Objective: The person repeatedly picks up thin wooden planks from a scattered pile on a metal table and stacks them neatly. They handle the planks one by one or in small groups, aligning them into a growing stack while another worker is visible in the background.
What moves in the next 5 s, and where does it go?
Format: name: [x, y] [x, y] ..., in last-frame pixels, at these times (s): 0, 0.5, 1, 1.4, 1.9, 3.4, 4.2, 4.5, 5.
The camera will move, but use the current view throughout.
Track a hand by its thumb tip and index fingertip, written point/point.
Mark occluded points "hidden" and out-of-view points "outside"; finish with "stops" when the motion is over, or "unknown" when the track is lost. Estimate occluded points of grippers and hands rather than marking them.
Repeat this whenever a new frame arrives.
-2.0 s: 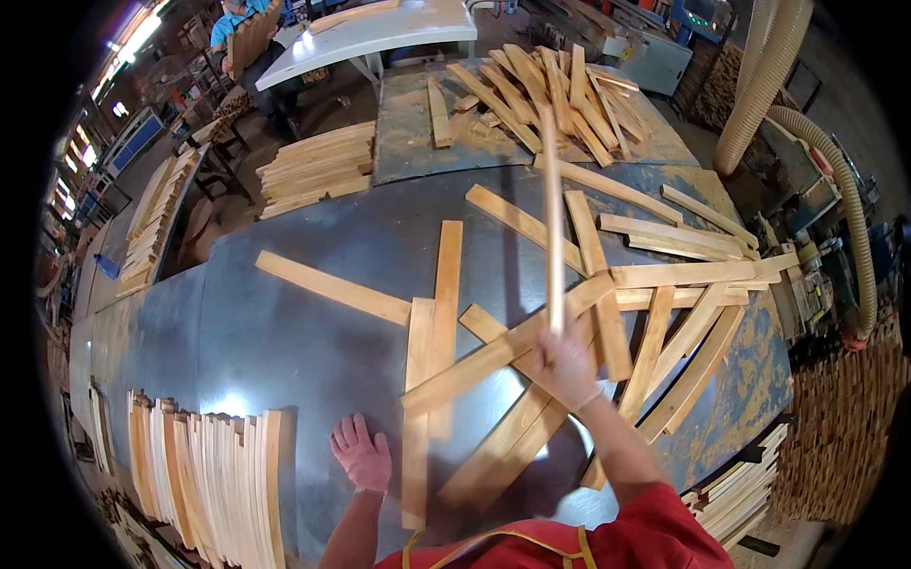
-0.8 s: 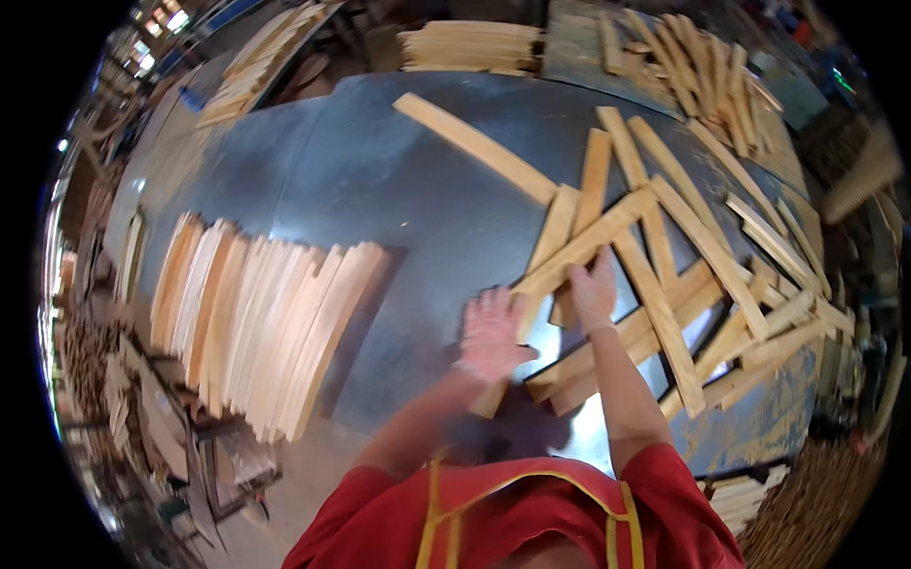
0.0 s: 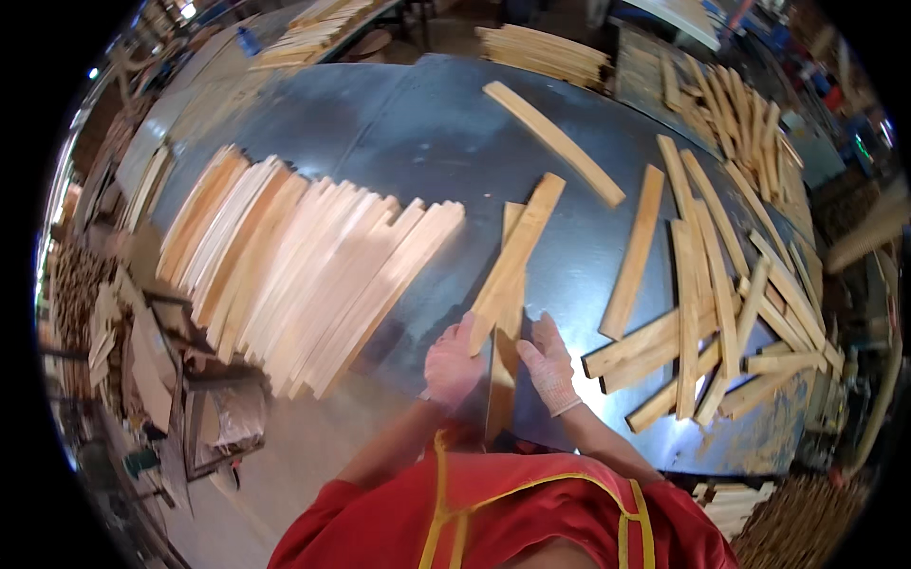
thin wooden plank: [515, 260] [481, 305] [561, 338] [562, 330] [512, 342] [479, 300] [495, 298] [494, 297] [488, 296]
wooden plank with a rough dark end: [507, 320] [698, 362] [714, 529] hidden hidden hidden hidden hidden hidden
thin wooden plank: [555, 139] [555, 139] [555, 139] [555, 139] [555, 139] [537, 200] [524, 308] [522, 308] [518, 298]
thin wooden plank: [688, 316] [688, 316] [688, 316] [688, 316] [688, 316] [507, 284] [522, 305] [543, 308] [532, 291]
thin wooden plank: [683, 206] [683, 206] [683, 206] [683, 206] [683, 206] [683, 206] [683, 206] [683, 206] [624, 339]
thin wooden plank: [737, 339] [737, 339] [737, 339] [737, 339] [737, 339] [737, 339] [737, 339] [714, 295] [551, 305]
left hand: [481, 358]/[467, 315] [506, 335]/[500, 293] [613, 364]/[607, 320] [595, 379]/[592, 350] [519, 399]/[526, 367] [514, 352]/[492, 321] [527, 362]/[513, 319] [520, 366]/[511, 321] [531, 365]/[511, 321]
right hand: [515, 344]/[545, 317] [669, 382]/[695, 368] [709, 529]/[710, 538] [720, 449]/[735, 440] [670, 359]/[693, 337] [557, 281]/[561, 252] [673, 341]/[682, 339] [670, 352]/[687, 338] [650, 316]/[666, 288]

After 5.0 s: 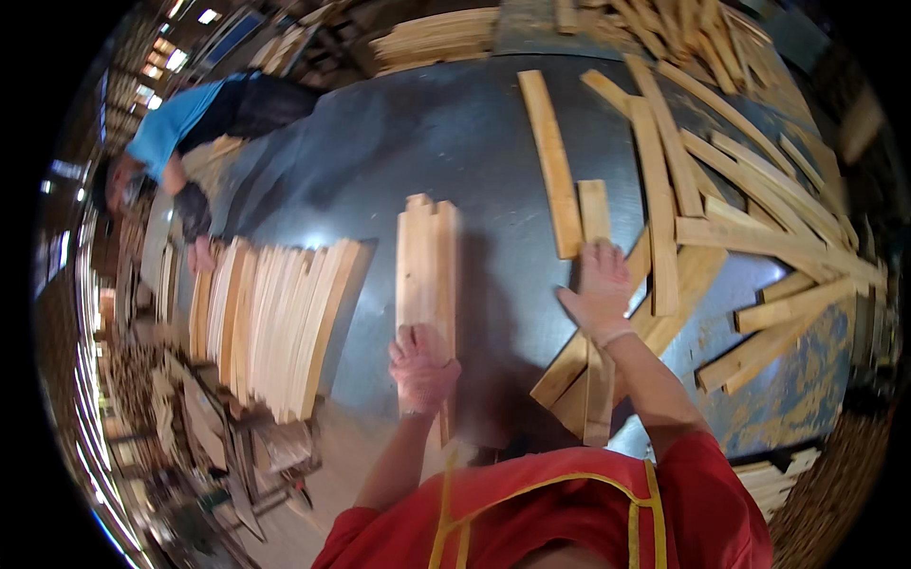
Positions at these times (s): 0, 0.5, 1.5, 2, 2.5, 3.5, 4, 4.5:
thin wooden plank: [408, 306] [399, 346] [338, 331] [329, 332] [329, 332] hidden hidden hidden
thin wooden plank: [551, 161] [551, 161] [567, 157] [397, 307] [382, 355] hidden hidden hidden
thin wooden plank: [433, 302] [425, 336] [355, 333] hidden hidden hidden hidden hidden
thin wooden plank: [421, 299] [429, 335] hidden hidden hidden hidden hidden hidden
thin wooden plank: [598, 306] [478, 305] [372, 333] [365, 359] [365, 359] hidden hidden hidden
thin wooden plank: [447, 306] [440, 334] [354, 317] hidden hidden hidden hidden hidden
thin wooden plank: [598, 327] [598, 327] [598, 327] [546, 317] [390, 356] hidden hidden hidden
thin wooden plank: [656, 199] [656, 199] [656, 199] [656, 199] [656, 199] [476, 310] [403, 345] hidden
thin wooden plank: hidden hidden hidden hidden hidden [736, 193] [655, 230] [415, 339]
left hand: [452, 365]/[420, 328] [386, 376]/[409, 363] [359, 371]/[320, 346] [387, 380]/[385, 362] [273, 394]/[270, 398] [493, 380]/[463, 340] [398, 415]/[385, 394] [409, 384]/[399, 365]
right hand: [573, 289]/[586, 250] [452, 325]/[451, 304] [570, 226]/[599, 189] [547, 301]/[568, 269] [396, 360]/[417, 324] [675, 255]/[699, 237] [619, 364]/[637, 332] [488, 410]/[480, 389]

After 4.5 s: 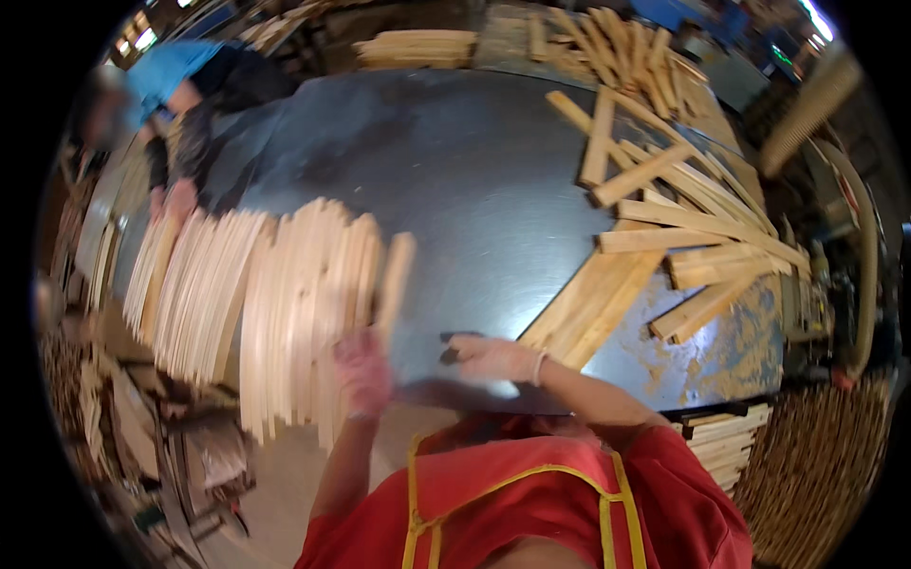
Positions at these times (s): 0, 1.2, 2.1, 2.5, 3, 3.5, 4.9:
thin wooden plank: [390, 302] [361, 341] hidden hidden hidden hidden hidden
thin wooden plank: [662, 239] [437, 297] [385, 324] hidden hidden hidden hidden
thin wooden plank: hidden hidden [568, 237] [422, 302] [383, 338] hidden hidden
thin wooden plank: [569, 299] [569, 299] [569, 299] [548, 284] [517, 301] [387, 309] [388, 317]
left hand: [378, 353]/[371, 331] [411, 356]/[401, 351] [549, 321]/[524, 290] [414, 368]/[397, 340] [494, 365]/[486, 355] [426, 386]/[408, 361] [406, 379]/[397, 358]
right hand: [466, 369]/[456, 352] [608, 305]/[612, 274] [545, 296]/[552, 261] [542, 281]/[568, 247] [531, 318]/[524, 298] [684, 271]/[711, 263] [617, 294]/[625, 270]

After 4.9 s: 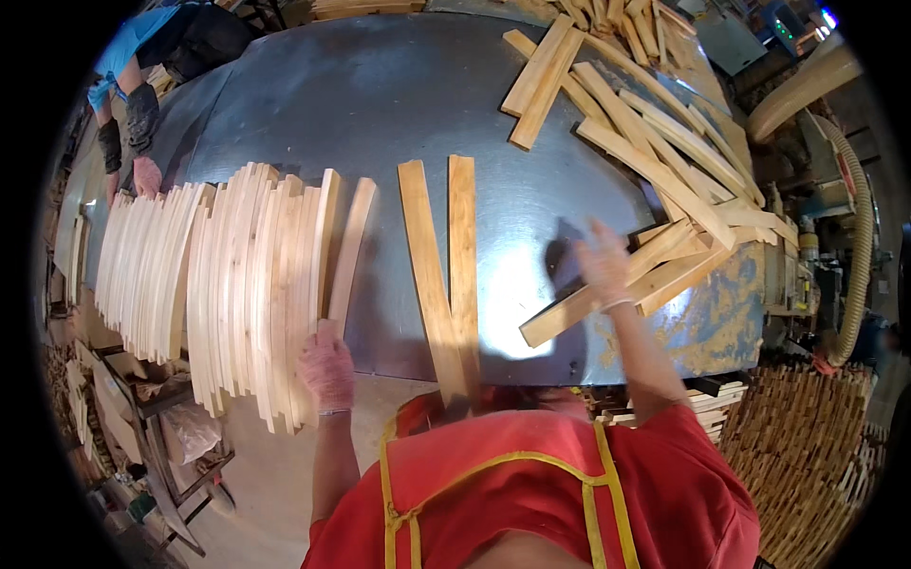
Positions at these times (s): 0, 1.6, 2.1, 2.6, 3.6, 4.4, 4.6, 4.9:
thin wooden plank: [430, 277] [525, 204] [478, 232] [432, 265] [342, 299] hidden hidden hidden
thin wooden plank: [463, 270] [535, 237] [516, 237] [468, 258] [362, 300] hidden hidden hidden
thin wooden plank: [605, 284] [650, 340] [679, 440] hidden hidden hidden hidden hidden
thin wooden plank: hidden [670, 177] [670, 177] [670, 177] [383, 219] [376, 286] stops
thin wooden plank: hidden hidden hidden [663, 203] [663, 203] [519, 278] [481, 254] [617, 256]
left hand: [343, 342]/[332, 321] [495, 307]/[485, 254] [500, 314]/[470, 259] [467, 358]/[428, 313] [431, 295]/[393, 271] [460, 342]/[455, 325] [453, 355]/[452, 347] [383, 366]/[366, 334]
right hand: [573, 251]/[585, 224] [641, 341]/[663, 330] [680, 436]/[689, 442] [621, 356]/[631, 335] [471, 306]/[463, 298] [509, 322]/[487, 310] [508, 318]/[500, 278] [630, 264]/[649, 247]

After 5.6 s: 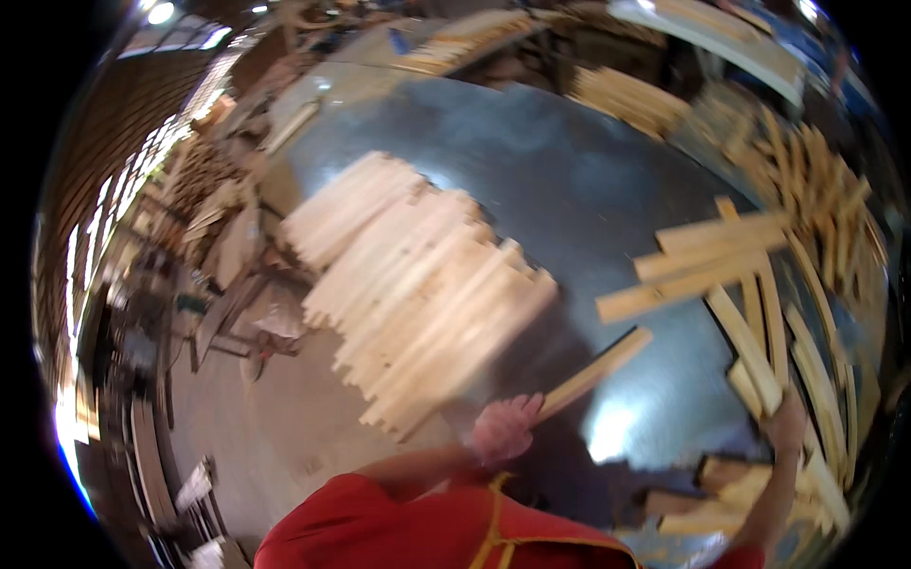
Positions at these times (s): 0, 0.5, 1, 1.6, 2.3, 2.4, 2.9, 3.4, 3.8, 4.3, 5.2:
thin wooden plank: [584, 381] [496, 358] hidden hidden hidden hidden hidden hidden hidden hidden hidden
thin wooden plank: [747, 349] [584, 398] [507, 349] hidden hidden hidden hidden hidden hidden hidden hidden
thin wooden plank: [680, 286] [680, 286] [680, 286] [681, 325] [497, 356] [497, 364] hidden hidden hidden hidden hidden
thin wooden plank: hidden hidden [757, 431] [716, 455] [737, 370] [737, 370] [737, 370] [724, 367] [562, 326] [503, 399] hidden
thin wooden plank: hidden hidden hidden hidden hidden hidden [818, 448] [769, 443] [541, 406] [704, 505] hidden
thin wooden plank: hidden hidden hidden hidden hidden hidden [744, 428] [744, 428] [744, 428] [730, 407] [698, 363]
left hand: [526, 426]/[536, 400] [498, 397]/[496, 368] [518, 388]/[524, 351] [637, 377]/[642, 375] [487, 451]/[496, 417] [488, 449]/[498, 412] [619, 357]/[641, 313] [607, 411]/[596, 402] [488, 400]/[479, 365] [548, 462]/[577, 429] [644, 333]/[669, 310]
right hand: [770, 416]/[789, 391] [567, 441]/[585, 425] [691, 371]/[707, 358] [720, 477]/[742, 443] [543, 388]/[549, 366] [622, 394]/[627, 369] [790, 413]/[813, 389] [766, 447]/[756, 443] [535, 408]/[552, 396] [662, 511]/[671, 500] [779, 495]/[806, 476]

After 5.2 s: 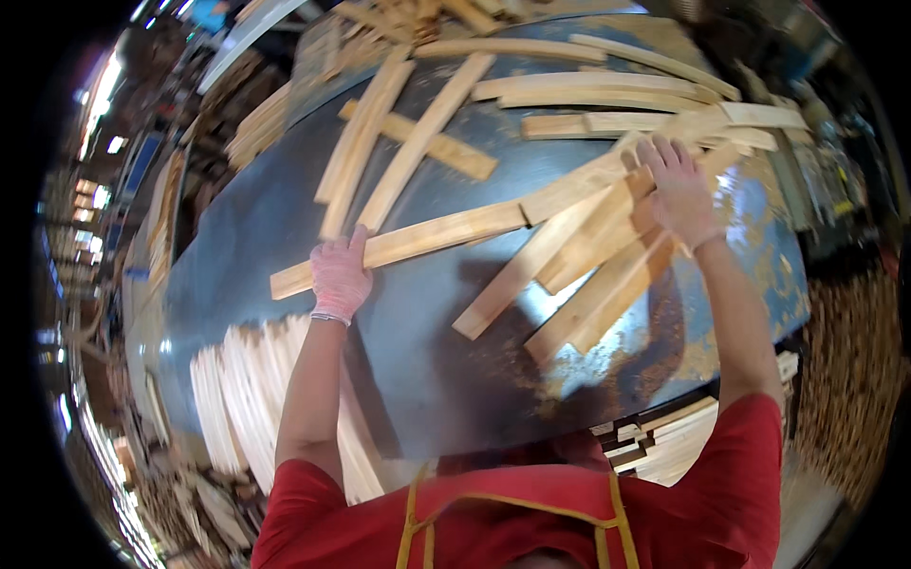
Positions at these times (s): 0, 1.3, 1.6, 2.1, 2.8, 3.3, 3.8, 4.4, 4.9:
bundle of wooden planks: hidden [376, 398] [383, 374] [207, 319] [362, 404] [347, 402] [357, 420] [361, 395] [304, 405]
thin wooden plank: hidden hidden hidden hidden hidden hidden [320, 338] [291, 417] [261, 429]
left hand: [368, 274]/[364, 238] [378, 465]/[378, 452] [360, 386]/[348, 388] [240, 398]/[204, 378] [329, 458]/[322, 447] [408, 467]/[373, 448] [310, 408]/[307, 402] [313, 440]/[305, 432] [342, 435]/[332, 421]
right hand: [654, 193]/[651, 150] [382, 351]/[387, 333] [387, 340]/[403, 325] [266, 322]/[270, 254] [415, 416]/[416, 387] [339, 347]/[351, 333] [349, 339]/[356, 344] [369, 399]/[382, 385] [325, 408]/[333, 408]

